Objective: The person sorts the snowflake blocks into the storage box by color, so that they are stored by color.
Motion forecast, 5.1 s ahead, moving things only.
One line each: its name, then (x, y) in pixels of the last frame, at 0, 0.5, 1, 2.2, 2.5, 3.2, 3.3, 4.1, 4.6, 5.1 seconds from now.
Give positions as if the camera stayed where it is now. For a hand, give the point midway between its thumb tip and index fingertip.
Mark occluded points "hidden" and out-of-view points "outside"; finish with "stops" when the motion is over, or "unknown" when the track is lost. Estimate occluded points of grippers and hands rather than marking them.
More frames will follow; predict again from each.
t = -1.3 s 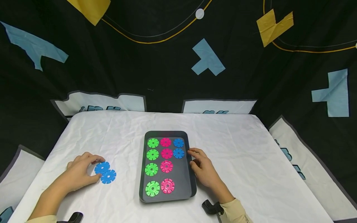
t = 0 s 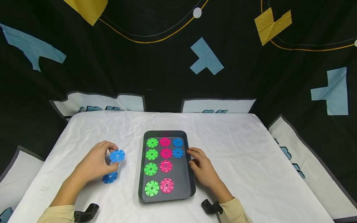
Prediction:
blue snowflake block: (117, 156) (144, 153) (168, 160) (178, 165) stops
blue snowflake block: (110, 177) (110, 177) (110, 177) (110, 177) (110, 177) (110, 177) (110, 177) (111, 174) (117, 168) (135, 160)
left hand: (114, 157) (142, 153) (164, 161) (156, 147) (133, 151) (107, 174) (107, 175) (110, 174) (116, 168) (133, 160)

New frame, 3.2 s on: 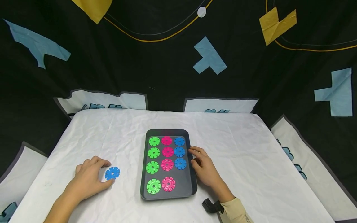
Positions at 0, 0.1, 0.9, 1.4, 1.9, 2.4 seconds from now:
blue snowflake block: (112, 173) (112, 173) (114, 172) (120, 165) (137, 158) (165, 156)
left hand: (110, 172) (110, 173) (113, 171) (119, 165) (135, 158) (161, 158)

